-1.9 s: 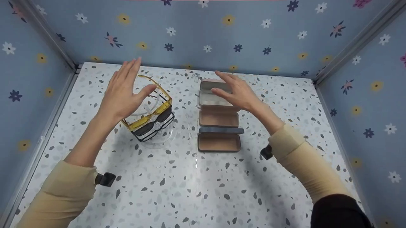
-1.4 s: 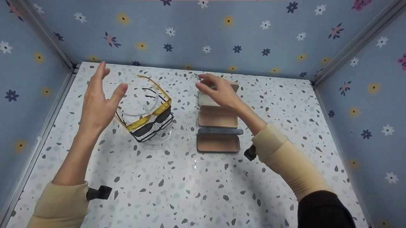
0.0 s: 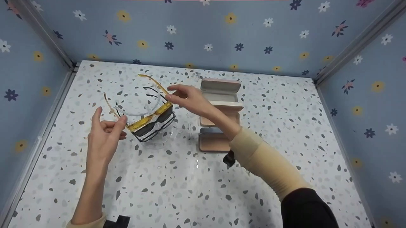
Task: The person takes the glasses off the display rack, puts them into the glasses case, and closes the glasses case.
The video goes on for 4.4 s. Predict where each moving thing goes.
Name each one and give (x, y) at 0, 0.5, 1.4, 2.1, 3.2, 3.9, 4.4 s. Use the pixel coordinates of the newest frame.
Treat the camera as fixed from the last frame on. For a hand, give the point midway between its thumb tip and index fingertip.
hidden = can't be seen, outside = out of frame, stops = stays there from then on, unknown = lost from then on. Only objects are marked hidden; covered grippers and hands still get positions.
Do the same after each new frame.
yellow sunglasses: (152, 117) (153, 116) (166, 105) (194, 99) (224, 111) (225, 119) (226, 123)
left hand: (108, 108) (116, 110) (127, 97) (161, 87) (198, 97) (203, 107) (203, 113)
right hand: (162, 91) (162, 93) (177, 84) (209, 82) (240, 98) (241, 107) (242, 111)

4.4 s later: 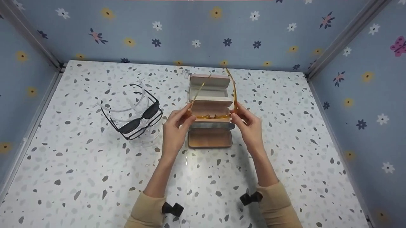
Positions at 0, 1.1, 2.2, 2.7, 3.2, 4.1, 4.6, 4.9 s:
left hand: (189, 107) (190, 111) (191, 112) (192, 113) (193, 114) (195, 116) stops

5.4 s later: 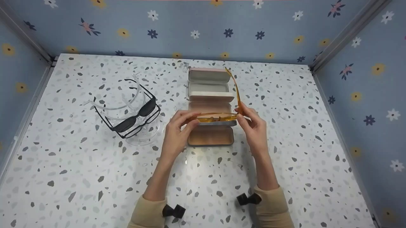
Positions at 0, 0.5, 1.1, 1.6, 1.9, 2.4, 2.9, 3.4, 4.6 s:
right hand: (234, 106) (234, 106) (232, 107) (230, 108) (229, 109) (230, 109) (231, 110) (231, 111) (231, 115)

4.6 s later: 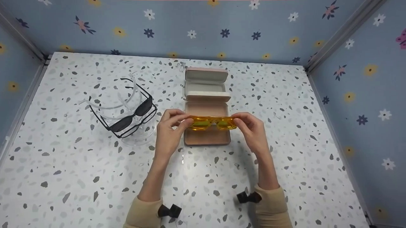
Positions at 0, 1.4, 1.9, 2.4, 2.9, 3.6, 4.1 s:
yellow sunglasses: (213, 123) (210, 136) stops
left hand: (187, 114) (186, 129) (185, 129) (185, 130) (185, 130) (185, 130) (182, 128)
right hand: (228, 115) (223, 127) (222, 127) (222, 129) (221, 129) (221, 128) (226, 125)

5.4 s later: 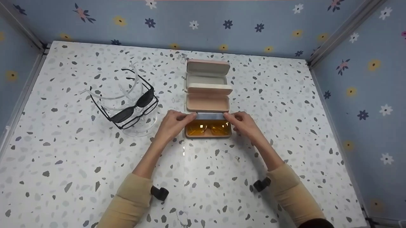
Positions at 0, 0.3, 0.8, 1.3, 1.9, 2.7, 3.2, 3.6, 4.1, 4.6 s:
left hand: (188, 114) (187, 114) (186, 116) (186, 118) (186, 123) (182, 118) (160, 117) (132, 121) (101, 119) (97, 115)
right hand: (221, 114) (222, 115) (222, 118) (221, 120) (220, 125) (220, 111) (207, 98) (188, 88) (163, 85) (152, 83)

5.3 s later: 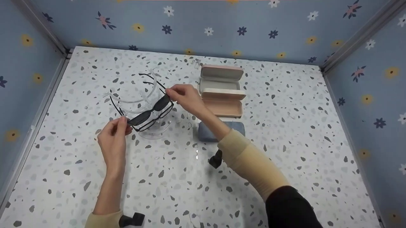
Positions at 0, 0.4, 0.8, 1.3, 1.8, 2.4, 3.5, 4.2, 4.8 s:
dark sunglasses: (152, 110) (155, 112) (163, 115) (184, 119) (204, 116) (216, 114) (223, 114) (226, 115) (226, 116)
left hand: (123, 115) (126, 118) (139, 125) (166, 130) (186, 129) (190, 116) (198, 104) (202, 105) (203, 107)
right hand: (162, 90) (164, 90) (171, 91) (188, 91) (207, 89) (228, 95) (241, 107) (244, 109) (244, 109)

